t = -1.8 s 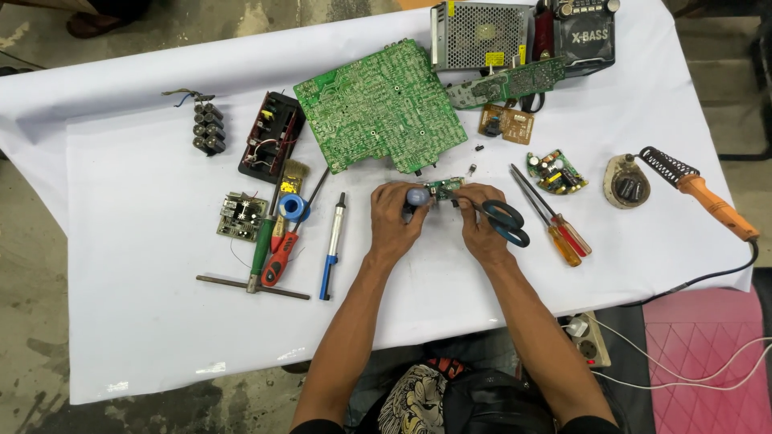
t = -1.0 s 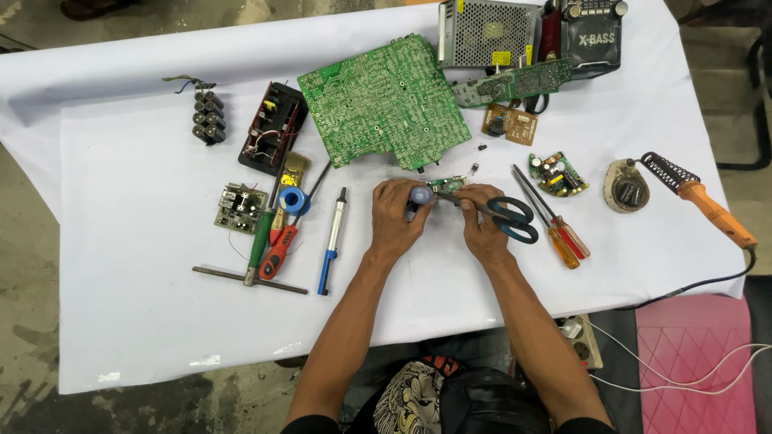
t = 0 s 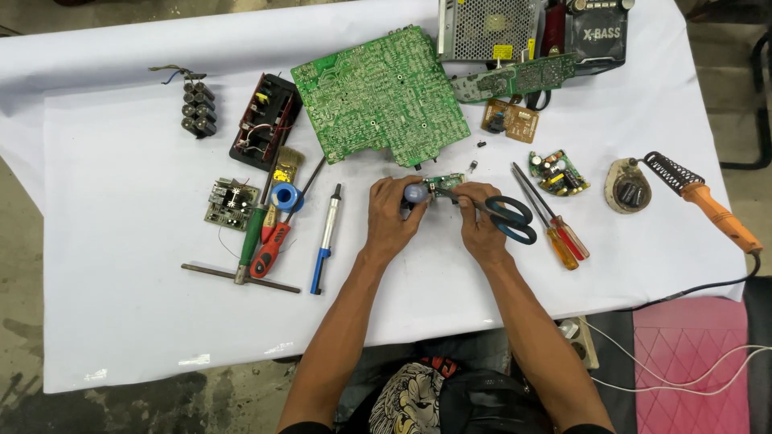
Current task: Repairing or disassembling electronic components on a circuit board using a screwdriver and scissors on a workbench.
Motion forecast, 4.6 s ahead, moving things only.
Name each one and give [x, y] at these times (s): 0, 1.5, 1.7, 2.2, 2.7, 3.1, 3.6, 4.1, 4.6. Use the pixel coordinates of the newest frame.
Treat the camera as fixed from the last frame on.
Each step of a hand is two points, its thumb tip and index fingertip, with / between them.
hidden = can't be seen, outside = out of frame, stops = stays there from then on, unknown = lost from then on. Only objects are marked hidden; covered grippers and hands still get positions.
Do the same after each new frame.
left hand: [427, 198]/[422, 178] [425, 196]/[416, 169] [423, 194]/[415, 163] [424, 194]/[416, 164] [424, 196]/[414, 169] stops

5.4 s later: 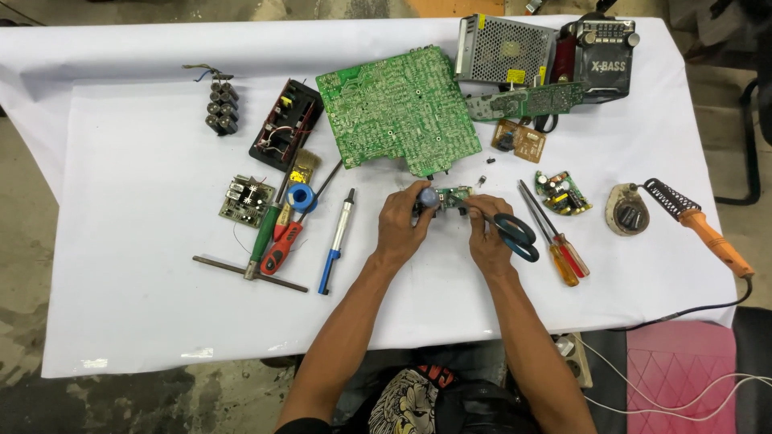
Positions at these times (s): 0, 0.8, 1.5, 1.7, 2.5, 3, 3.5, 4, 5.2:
scissors with black and teal handles: [505, 230] [507, 231] [533, 215] [536, 218] [528, 218] [508, 224] [507, 228] [491, 228] [497, 226]
right hand: [471, 207]/[466, 202] [475, 208]/[468, 203] [503, 195]/[491, 194] [506, 197]/[492, 196] [498, 196]/[486, 195] [475, 205]/[469, 201] [473, 209]/[466, 203] [457, 206]/[452, 201] [461, 208]/[455, 203]

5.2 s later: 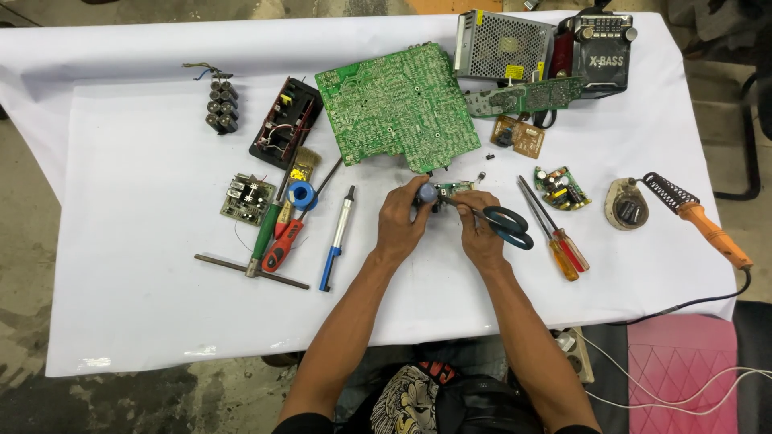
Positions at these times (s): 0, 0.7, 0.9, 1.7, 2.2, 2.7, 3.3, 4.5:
scissors with black and teal handles: [497, 222] [493, 227] [497, 222] [517, 225] [505, 226] stops
right hand: [461, 204]/[455, 199] [460, 203]/[453, 196] [461, 203]/[454, 197] [483, 202]/[475, 200] [475, 200]/[469, 196] stops

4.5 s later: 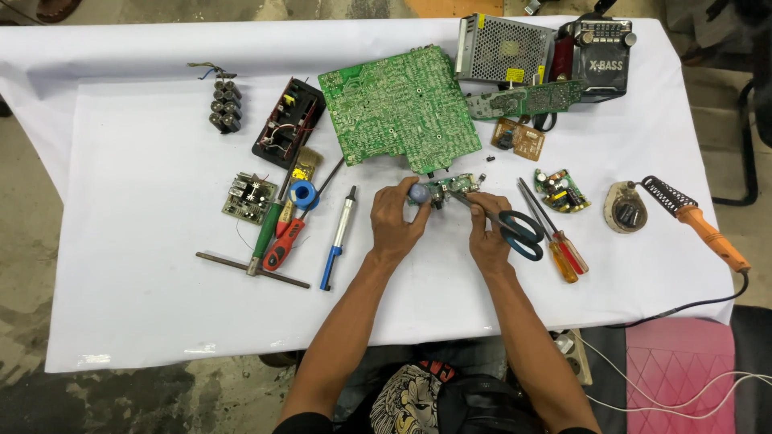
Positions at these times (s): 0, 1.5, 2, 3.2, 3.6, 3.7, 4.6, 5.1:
scissors with black and teal handles: [508, 227] [473, 185] [485, 197] [483, 213] [478, 212] [473, 216] [490, 214] [499, 210]
screwdriver with blue-grey handle: [419, 194] [399, 190] [404, 190] stops
small narrow green circuit board with black knobs: [450, 187] [427, 191] [434, 190] stops
left hand: [427, 199]/[418, 177] [407, 196]/[397, 173] [412, 196]/[403, 174] stops
right hand: [477, 203]/[470, 196] [439, 177]/[432, 181] [452, 185]/[444, 187] [448, 196]/[441, 191] [445, 196]/[439, 190] [440, 197]/[433, 192] [459, 191]/[454, 190] [466, 192]/[459, 190]

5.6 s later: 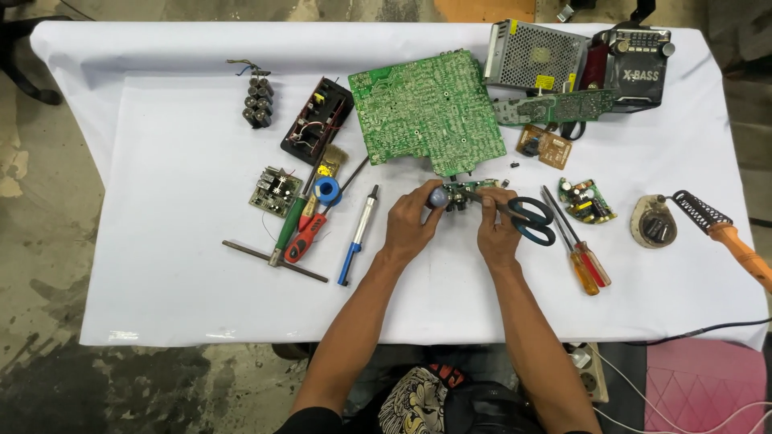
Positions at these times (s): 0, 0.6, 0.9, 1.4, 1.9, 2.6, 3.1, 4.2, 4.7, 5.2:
scissors with black and teal handles: [519, 216] [520, 220] [522, 220] [534, 217] [534, 219] [534, 220] [539, 221] [536, 224] stops
screwdriver with blue-grey handle: [438, 198] [439, 198] [437, 198] [438, 197] [438, 195] [439, 196] [440, 196] [442, 199] [456, 189] [450, 188]
left hand: [443, 205]/[441, 180] [442, 207]/[441, 182] [443, 206]/[441, 180] [442, 207]/[441, 181] [443, 206]/[440, 178] [447, 204]/[443, 179] [445, 205]/[442, 180] [447, 206]/[445, 182] [459, 201]/[464, 173] [460, 200]/[455, 175]
right hand: [487, 194]/[479, 194] [489, 198]/[483, 197] [491, 198]/[484, 199] [506, 196]/[496, 195] [507, 196]/[497, 195] [507, 196]/[498, 193] [509, 198]/[501, 198] stops

